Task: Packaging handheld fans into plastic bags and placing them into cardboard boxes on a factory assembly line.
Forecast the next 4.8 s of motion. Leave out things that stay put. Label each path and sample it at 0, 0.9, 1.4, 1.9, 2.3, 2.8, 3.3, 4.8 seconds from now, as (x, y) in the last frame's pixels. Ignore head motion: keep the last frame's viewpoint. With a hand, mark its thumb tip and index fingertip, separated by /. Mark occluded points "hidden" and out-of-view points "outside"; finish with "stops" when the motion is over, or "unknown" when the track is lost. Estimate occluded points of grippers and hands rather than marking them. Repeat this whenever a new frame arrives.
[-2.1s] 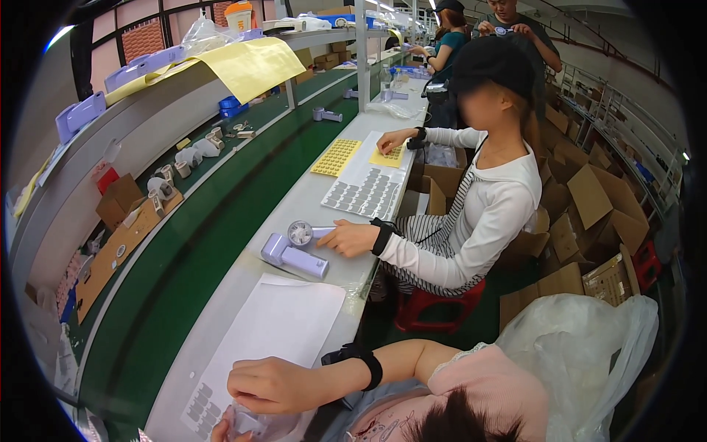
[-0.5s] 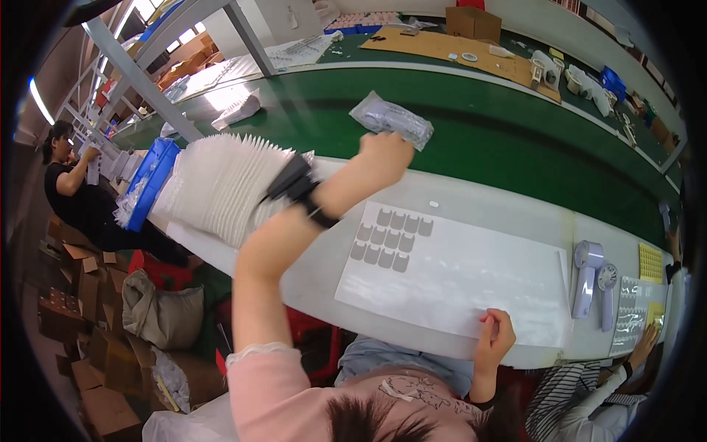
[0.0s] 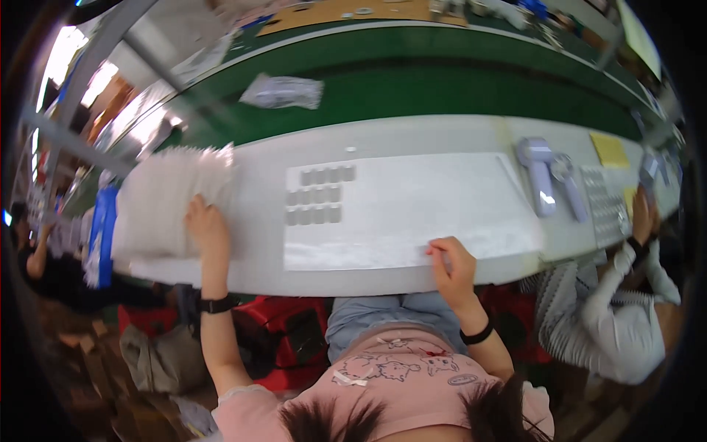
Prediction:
lavender handheld fan: (538, 173) (538, 173) (538, 173) (538, 163) (498, 179) (474, 204) (466, 198) (392, 251)
clear bubble wrap bag: (215, 199) (373, 207) (357, 214) (373, 212) (375, 228) (351, 213) (346, 219) (373, 218)
left hand: (213, 214)/(212, 215) (363, 243)/(365, 231) (386, 250)/(385, 241) (356, 257)/(365, 253) (419, 250)/(411, 229) (385, 251)/(379, 244) (376, 240)/(373, 234) (396, 251)/(387, 209)
right hand: (438, 249)/(434, 245) (514, 211)/(512, 204) (491, 218)/(493, 208) (536, 190)/(550, 175) (500, 215)/(515, 186) (447, 245)/(449, 224) (467, 221)/(475, 198) (420, 259)/(415, 250)

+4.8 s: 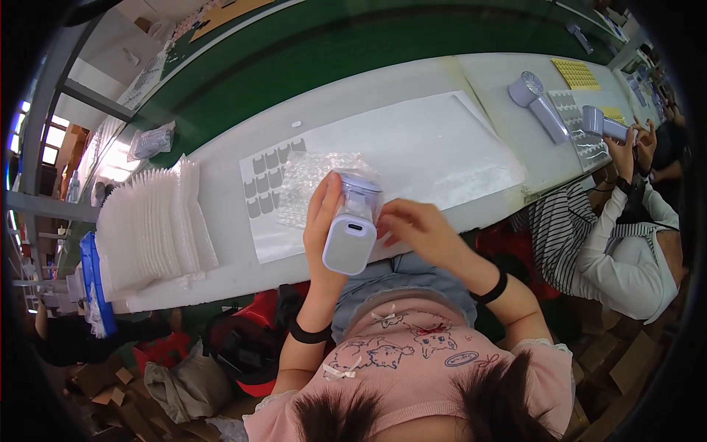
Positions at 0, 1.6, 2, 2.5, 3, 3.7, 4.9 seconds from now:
lavender handheld fan: (353, 219) (362, 223) (355, 206) (357, 207) (364, 206) (286, 59) (275, 62)
clear bubble wrap bag: (326, 190) (351, 218) (369, 243) (368, 220) (359, 209) (276, 57) (275, 62)
left hand: (359, 218)/(338, 177) (391, 224)/(324, 180) (399, 232)/(318, 181) (395, 221)/(342, 200) (409, 214)/(375, 176) (233, 196)/(206, 185) (277, 232)/(284, 217)
right hand: (386, 221)/(380, 212) (402, 226)/(393, 186) (395, 189)/(397, 189) (395, 159)/(395, 167) (391, 148)/(399, 163) (331, 70)/(302, 36) (400, 174)/(386, 149)

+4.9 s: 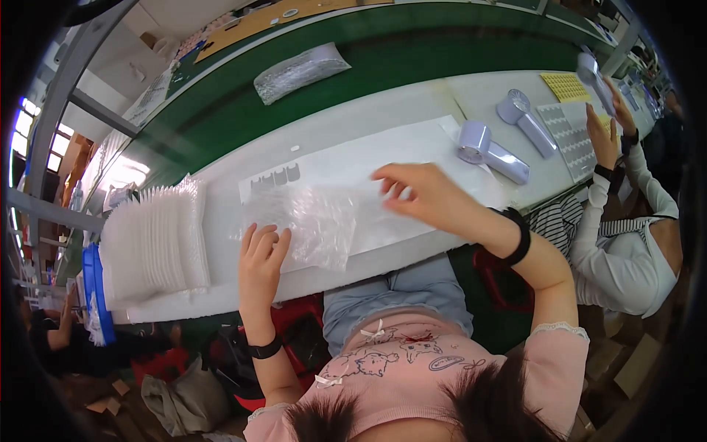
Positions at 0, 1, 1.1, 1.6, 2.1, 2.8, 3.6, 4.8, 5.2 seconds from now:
lavender handheld fan: (492, 152) (445, 162) (426, 170) (420, 176) (429, 183) (419, 178) (371, 222) (383, 197) (378, 192)
clear bubble wrap bag: (300, 224) (318, 202) (315, 203) (291, 226) (302, 209) (307, 209) (305, 198) (314, 199) (312, 236)
left hand: (276, 249)/(283, 235) (312, 248)/(313, 235) (336, 235)/(330, 224) (360, 223)/(340, 221) (330, 241)/(329, 241) (344, 223)/(337, 228) (342, 225)/(338, 214) (366, 231)/(334, 199) (375, 228)/(352, 217)
right hand: (392, 195)/(379, 172) (453, 191)/(462, 157) (435, 198)/(444, 163) (433, 197)/(440, 167) (374, 250)/(357, 241) (435, 201)/(437, 168) (394, 245)/(383, 208) (376, 212)/(407, 151) (368, 222)/(394, 143)

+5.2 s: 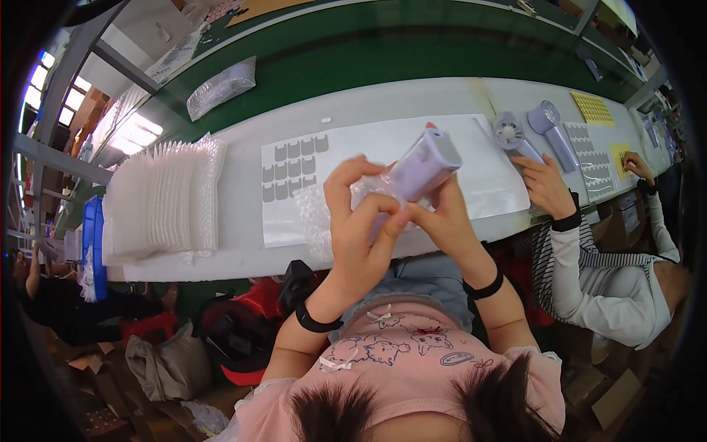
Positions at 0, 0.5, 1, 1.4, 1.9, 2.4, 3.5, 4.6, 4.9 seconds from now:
lavender handheld fan: (414, 175) (397, 185) (398, 194) (361, 193) (380, 37) (377, 42) (255, 63) stops
lavender handheld fan: (516, 138) (516, 138) (516, 138) (516, 138) hidden hidden (520, 133) (471, 164) (466, 169)
clear bubble wrap bag: (342, 210) (367, 208) (408, 194) (371, 196) (376, 37) (377, 42) (255, 63) stops
clear bubble wrap bag: hidden hidden hidden hidden (211, 186) (217, 182) (342, 172) (347, 202) (341, 200)
left hand: (403, 211)/(383, 196) (409, 228)/(366, 171) (410, 212)/(405, 185) (364, 165)/(343, 155) (222, 211)/(204, 201) (213, 209)/(207, 205) (371, 204)/(367, 188) (374, 198)/(362, 185) (396, 208)/(386, 204)
right hand: (397, 204)/(431, 130) (417, 207)/(414, 169) (429, 161)/(441, 172) (380, 224)/(363, 125) (376, 44)/(359, 32) (374, 55)/(349, 33) (524, 161)/(534, 145) (467, 179)/(452, 183) (463, 182)/(447, 186)

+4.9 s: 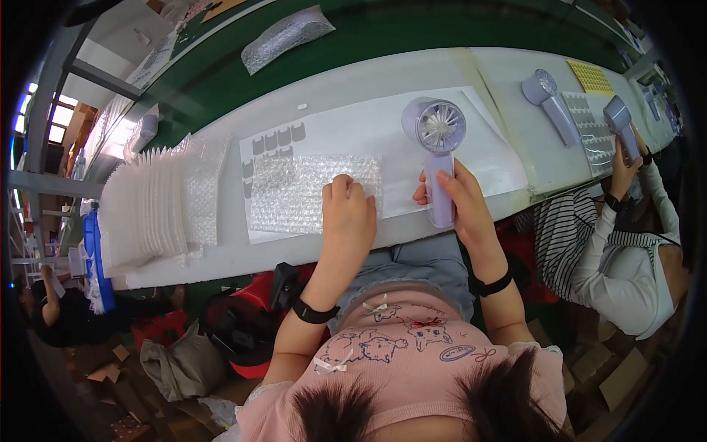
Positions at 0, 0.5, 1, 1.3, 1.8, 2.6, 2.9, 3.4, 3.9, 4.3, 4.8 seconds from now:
lavender handheld fan: (437, 158) (403, 157) (394, 186) (379, 181) (371, 166) (335, 186) (363, 181) (404, 167) (398, 156) (341, 168) (362, 147)
clear bubble wrap bag: (314, 193) (311, 189) (309, 186) (290, 188) (313, 196) (311, 190) (342, 183) (346, 188) (376, 202) (375, 190) (377, 171)
left hand: (372, 197)/(361, 194) (341, 189)/(337, 187) (346, 183)/(343, 184) (370, 196)/(356, 169) (387, 194)/(356, 143) (375, 188)/(325, 149) (382, 187)/(329, 148) (351, 185)/(336, 166) (388, 202)/(357, 163) (388, 199)/(310, 130) (389, 183)/(332, 135)
right hand: (440, 169)/(424, 173) (404, 170)/(397, 169) (417, 214)/(421, 183) (410, 203)/(412, 176) (402, 183)/(399, 157) (383, 186)/(384, 177) (386, 185)/(388, 185) (394, 181)/(421, 125) (394, 192)/(379, 136) (402, 163)/(394, 138) (388, 120)/(386, 120)

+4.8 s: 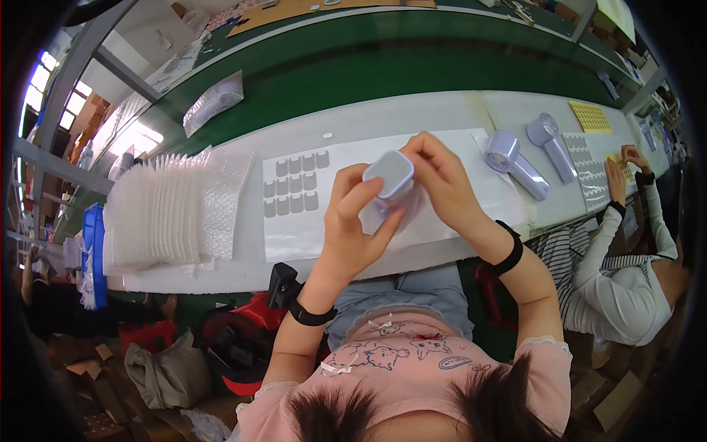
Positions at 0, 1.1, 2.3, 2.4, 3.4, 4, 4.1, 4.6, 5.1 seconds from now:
lavender handheld fan: (391, 182) (332, 120) (334, 180) (334, 180) (356, 134) (381, 55) (378, 56) (346, 66) (346, 66)
clear bubble wrap bag: (398, 204) (333, 122) (335, 185) (336, 186) (350, 130) (381, 55) (378, 56) (346, 66) (346, 66)
clear bubble wrap bag: (225, 206) (225, 206) (225, 206) (225, 206) (225, 206) (234, 195) (232, 193) (272, 183) (326, 204)
left hand: (406, 217)/(366, 169) (340, 150)/(287, 111) (289, 122)/(269, 110) (292, 124)/(267, 108) (304, 161)/(291, 143) (248, 222)/(231, 205) (243, 221)/(230, 206) (264, 213)/(273, 198) (360, 220)/(354, 204)
right hand: (412, 160)/(409, 160) (338, 102)/(336, 106) (318, 108)/(301, 114) (318, 106)/(301, 112) (340, 98)/(337, 64) (351, 60)/(344, 52) (343, 62)/(336, 54) (327, 31)/(325, 24) (527, 179)/(534, 160)

